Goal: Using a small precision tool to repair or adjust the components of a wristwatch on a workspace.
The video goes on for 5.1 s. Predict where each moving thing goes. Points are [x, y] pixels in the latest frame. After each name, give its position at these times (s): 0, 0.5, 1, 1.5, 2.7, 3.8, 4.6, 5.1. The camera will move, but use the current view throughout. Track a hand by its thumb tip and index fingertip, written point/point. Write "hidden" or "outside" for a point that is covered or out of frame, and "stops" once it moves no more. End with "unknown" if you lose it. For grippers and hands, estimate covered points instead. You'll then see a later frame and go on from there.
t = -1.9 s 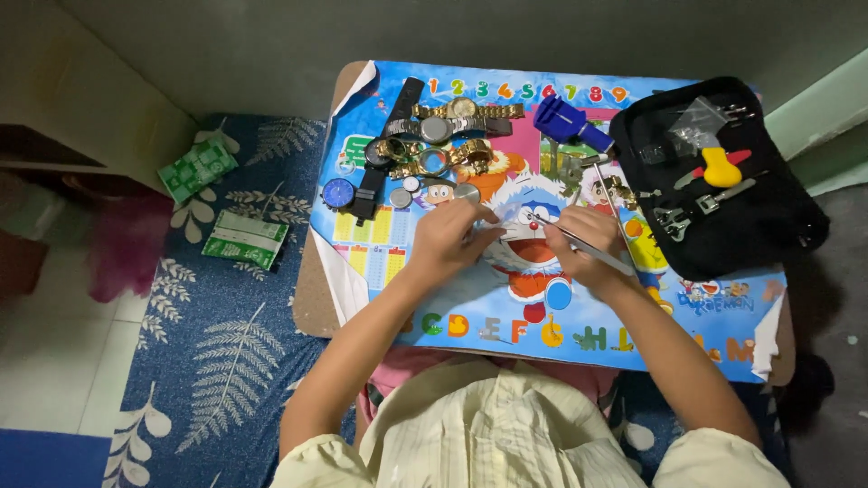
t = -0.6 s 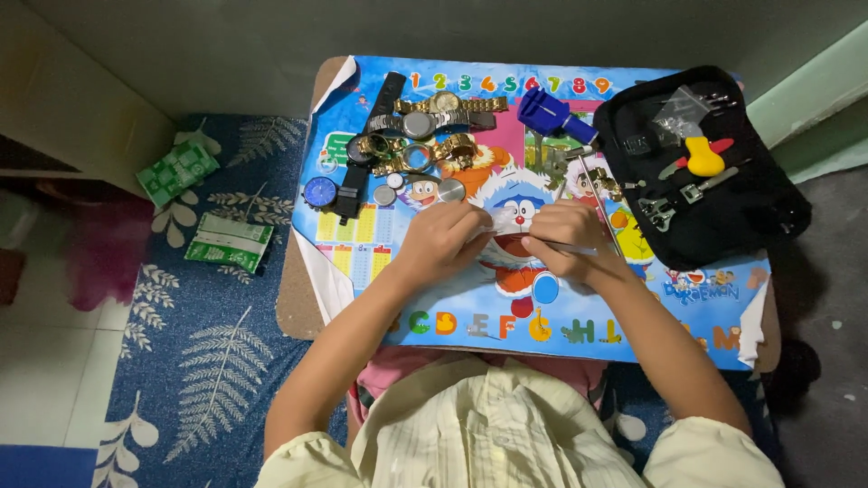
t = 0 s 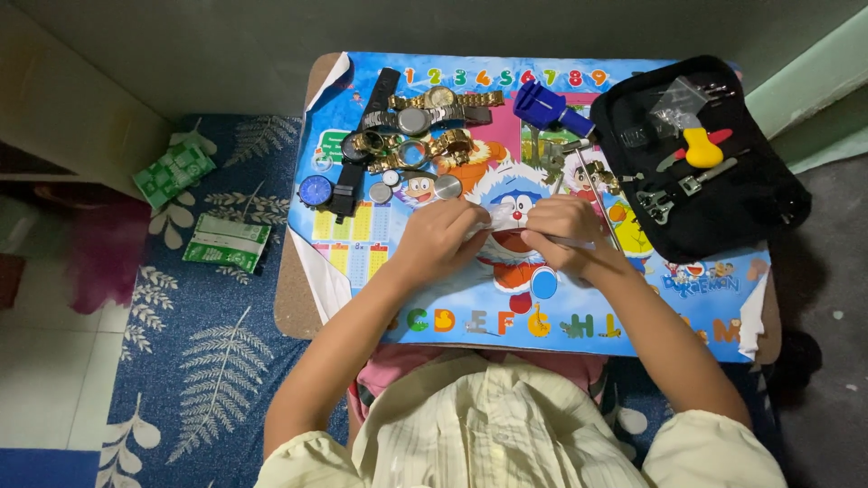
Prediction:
silver metal tweezers: [551, 239] [552, 239] [552, 239] [557, 236] [549, 259] [525, 262] stops
small clear plastic parts bag: [500, 221] [501, 220] [501, 218] [504, 215] [505, 219] [484, 229] stops
left hand: [487, 226]/[487, 219] [485, 226]/[490, 213] [484, 223]/[487, 209] [485, 220]/[484, 208] [488, 222]/[491, 209] [469, 201]/[469, 192] stops
right hand: [519, 225]/[542, 245] [516, 229]/[545, 244] [516, 230]/[547, 244] [525, 223]/[540, 244] [514, 227]/[534, 237] [491, 255]/[530, 269] [488, 252]/[519, 264] [487, 252]/[517, 266]

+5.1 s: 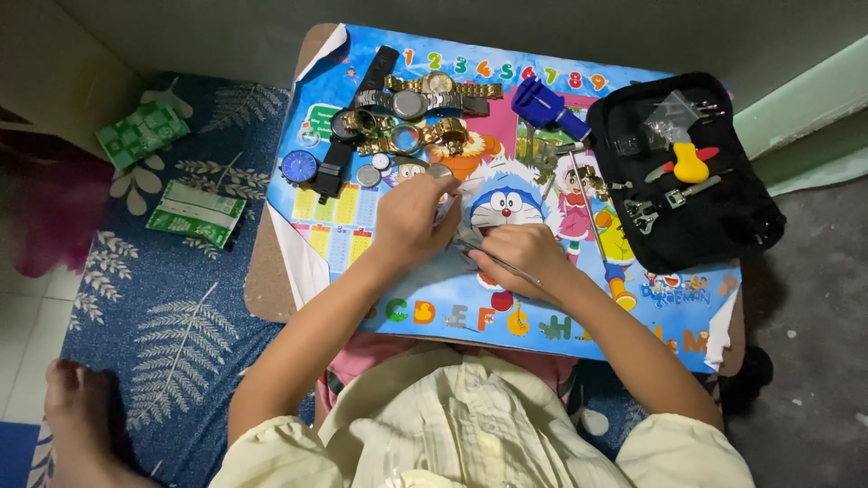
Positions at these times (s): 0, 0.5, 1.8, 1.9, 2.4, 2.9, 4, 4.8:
silver metal tweezers: [505, 264] [545, 263] [545, 244] [544, 245] [542, 247] [544, 245] [523, 262] [513, 259]
small clear plastic parts bag: [465, 224] [476, 224] [483, 223] [482, 224] [481, 226] [483, 221] [469, 227] [471, 225]
left hand: [460, 191]/[457, 182] [466, 199]/[462, 189] [462, 208]/[479, 195] [462, 207]/[479, 195] [470, 209]/[482, 200] [464, 195]/[476, 188] [456, 195]/[464, 177] [460, 196]/[471, 181]
right hand: [472, 248]/[500, 264] [512, 236]/[525, 263] [512, 212]/[533, 249] [514, 211]/[534, 247] [507, 214]/[533, 250] [508, 211]/[535, 247] [477, 236]/[502, 256] [471, 237]/[496, 255]

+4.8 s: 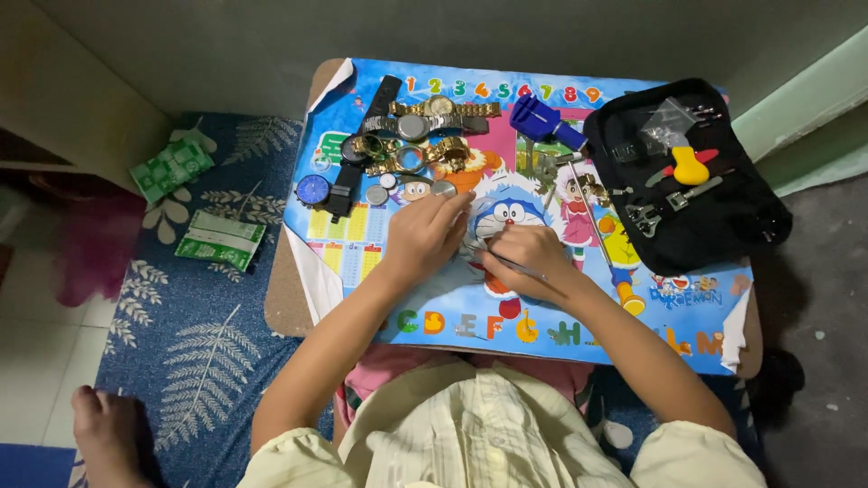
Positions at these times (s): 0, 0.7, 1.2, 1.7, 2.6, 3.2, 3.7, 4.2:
silver metal tweezers: [518, 268] [517, 266] [520, 260] [563, 239] [554, 242] [547, 242] [550, 245] [522, 257]
left hand: [463, 210]/[472, 194] [464, 211]/[472, 198] [469, 217]/[471, 201] [474, 222]/[482, 218] [467, 217]/[477, 204] [472, 217]/[481, 206] [472, 220]/[481, 208] [455, 205]/[458, 191]
right hand: [476, 249]/[501, 265] [477, 250]/[499, 265] [479, 244]/[503, 272] [524, 215]/[524, 251] [517, 215]/[524, 251] [515, 217]/[523, 253] [518, 219]/[524, 256] [483, 245]/[507, 268]

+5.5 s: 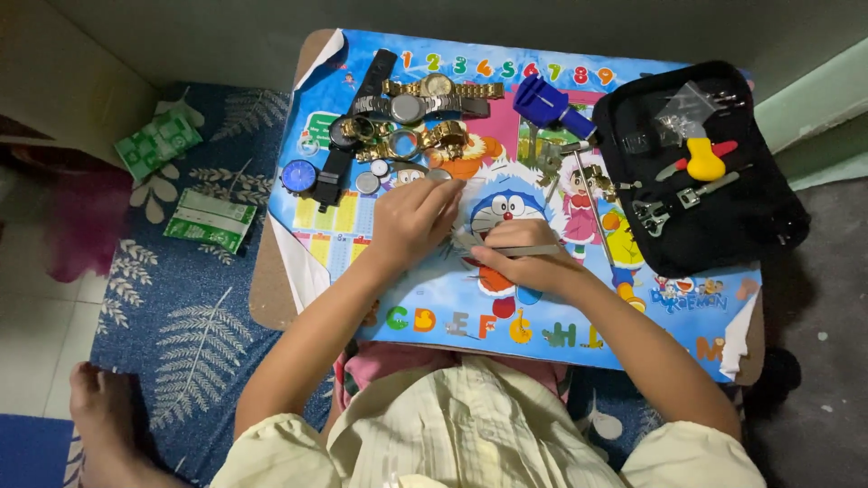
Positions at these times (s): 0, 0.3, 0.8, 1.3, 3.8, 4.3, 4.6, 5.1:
silver metal tweezers: [515, 251] [510, 250] [501, 246] [491, 253] hidden [538, 308] [506, 262] [501, 232]
small clear plastic parts bag: [465, 230] [463, 229] [459, 229] [460, 228] [443, 382] [404, 237] [393, 174] [399, 151]
left hand: [457, 194]/[460, 181] [459, 191]/[462, 180] [454, 190]/[461, 179] [459, 194]/[463, 185] [437, 371]/[434, 361] [392, 224]/[394, 221] [376, 169]/[379, 166] [393, 149]/[383, 142]
right hand: [471, 245]/[502, 266] [467, 244]/[505, 268] [463, 239]/[506, 272] [451, 243]/[488, 282] [487, 424]/[480, 432] [498, 266]/[494, 304] [475, 224]/[495, 257] [467, 197]/[486, 230]

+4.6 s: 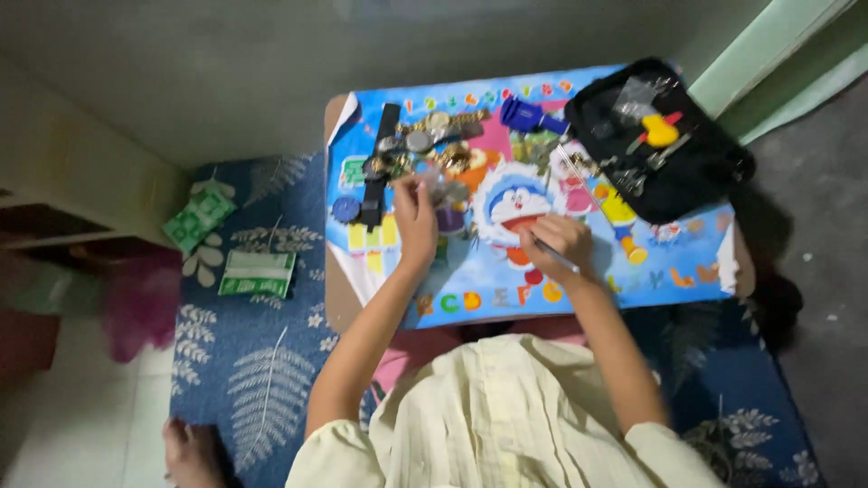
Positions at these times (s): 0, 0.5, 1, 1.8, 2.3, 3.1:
silver metal tweezers: [551, 252] [542, 226] [543, 236] [534, 254] [528, 259] [532, 251]
small clear plastic parts bag: [437, 188] [443, 168] [459, 180] [450, 184] [453, 187] [465, 191]
left hand: [422, 186]/[423, 183] [437, 167]/[428, 162] [470, 183]/[449, 169] [463, 187]/[447, 163] [468, 188]/[448, 165] [475, 196]/[461, 168]
right hand: [519, 222]/[540, 249] [509, 200]/[527, 226] [508, 214]/[535, 237] [513, 224]/[510, 262] [495, 225]/[505, 262] [501, 217]/[518, 256]

